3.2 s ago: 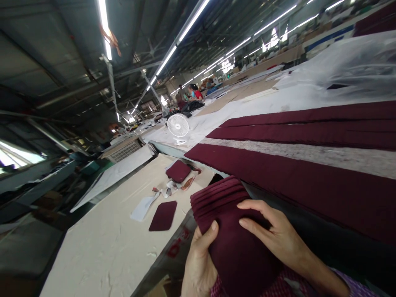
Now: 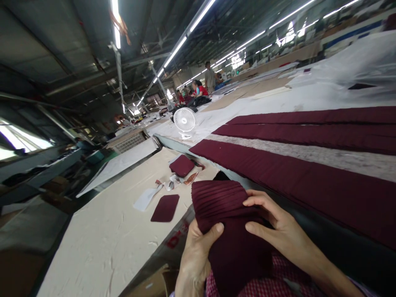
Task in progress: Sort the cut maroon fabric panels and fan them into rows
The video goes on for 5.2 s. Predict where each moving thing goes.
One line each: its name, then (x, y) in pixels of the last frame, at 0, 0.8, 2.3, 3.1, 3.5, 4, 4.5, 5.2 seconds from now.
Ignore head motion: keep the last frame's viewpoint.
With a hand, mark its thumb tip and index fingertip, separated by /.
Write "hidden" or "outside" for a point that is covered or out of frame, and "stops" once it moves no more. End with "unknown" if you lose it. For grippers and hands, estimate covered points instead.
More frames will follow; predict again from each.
left hand: (227, 222)/(220, 209) (229, 223)/(221, 208) (228, 217)/(220, 205) (230, 221)/(222, 208) (229, 219)/(222, 207) (235, 227)/(230, 213) (224, 215)/(215, 206) (224, 217)/(215, 205)
right hand: (243, 220)/(243, 208) (238, 224)/(227, 214) (242, 217)/(238, 202) (239, 217)/(230, 206) (241, 218)/(231, 208) (246, 215)/(245, 207) (240, 221)/(236, 218) (239, 219)/(229, 216)

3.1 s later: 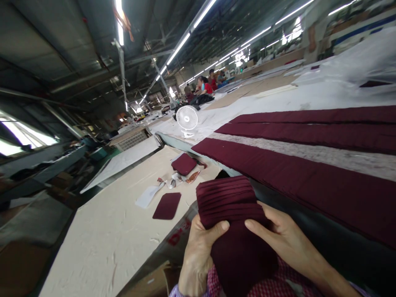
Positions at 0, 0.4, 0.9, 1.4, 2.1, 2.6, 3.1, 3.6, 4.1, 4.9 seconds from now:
fanned stack of maroon fabric panels: (236, 233) (237, 232) (240, 235) (233, 231) (234, 230) (238, 235) (235, 230) (238, 235) (233, 231) (223, 221)
left hand: (234, 221)/(225, 207) (233, 219)/(225, 206) (239, 228)/(233, 213) (228, 215)/(219, 205) (227, 217)/(219, 204) (235, 222)/(227, 209) (232, 216)/(222, 206) (234, 222)/(226, 210) (227, 216)/(219, 206) (209, 206)/(207, 202)
right hand: (243, 217)/(234, 206) (244, 218)/(235, 208) (249, 216)/(249, 207) (244, 221)/(240, 218) (243, 219)/(232, 215) (251, 214)/(248, 198) (245, 215)/(242, 215) (250, 216)/(249, 198) (246, 225)/(238, 206) (234, 213)/(235, 214)

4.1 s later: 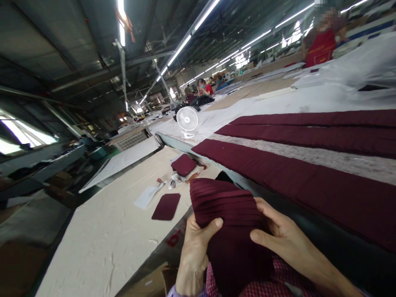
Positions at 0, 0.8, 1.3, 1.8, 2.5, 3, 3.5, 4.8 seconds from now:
fanned stack of maroon fabric panels: (233, 233) (222, 223) (222, 204) (223, 174) outside hidden hidden outside
left hand: (227, 217)/(219, 208) (209, 207)/(207, 204) unknown
right hand: (245, 227)/(238, 208) (234, 215)/(235, 216) unknown

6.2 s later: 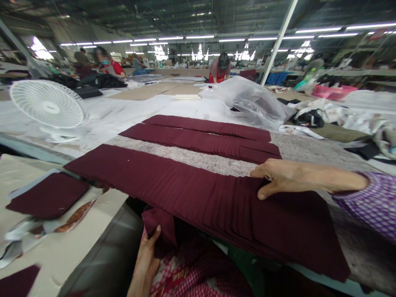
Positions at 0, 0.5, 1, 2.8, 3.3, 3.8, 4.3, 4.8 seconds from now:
right hand: (256, 195)/(261, 187) (259, 197)/(263, 189) (257, 197)/(246, 182) unknown

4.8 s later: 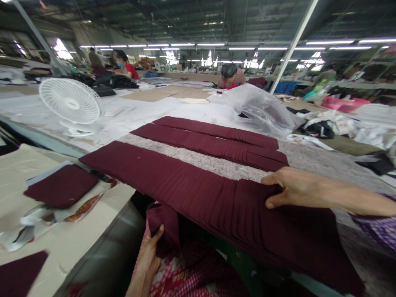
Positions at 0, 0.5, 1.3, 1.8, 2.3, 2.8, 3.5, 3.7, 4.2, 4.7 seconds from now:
right hand: (267, 202)/(274, 197) (268, 205)/(270, 201) (267, 204)/(269, 190) (265, 205)/(251, 188) (264, 205)/(265, 199) (265, 205)/(273, 195) (279, 202)/(279, 197) (279, 202)/(275, 197) (283, 198)/(266, 200) (271, 208)/(263, 216)

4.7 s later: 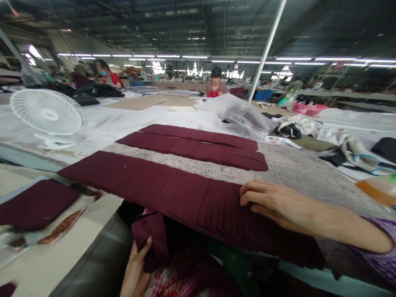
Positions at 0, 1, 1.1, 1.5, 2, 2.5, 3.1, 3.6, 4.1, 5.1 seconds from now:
small bunch of maroon fabric panels: (150, 239) (152, 239) (152, 239) (150, 240) (149, 244) (144, 248) (147, 239) (144, 238) (140, 242) (176, 246)
left hand: (154, 237)/(150, 226) (155, 238)/(150, 225) (155, 237)/(150, 225) (152, 239)/(149, 226) (151, 241)/(148, 230) (147, 243)/(143, 233) (149, 235)/(146, 229) (148, 236)/(144, 229) (145, 240)/(141, 231) (150, 240)/(157, 207)
right hand: (251, 202)/(245, 210) (269, 214)/(271, 219) unknown

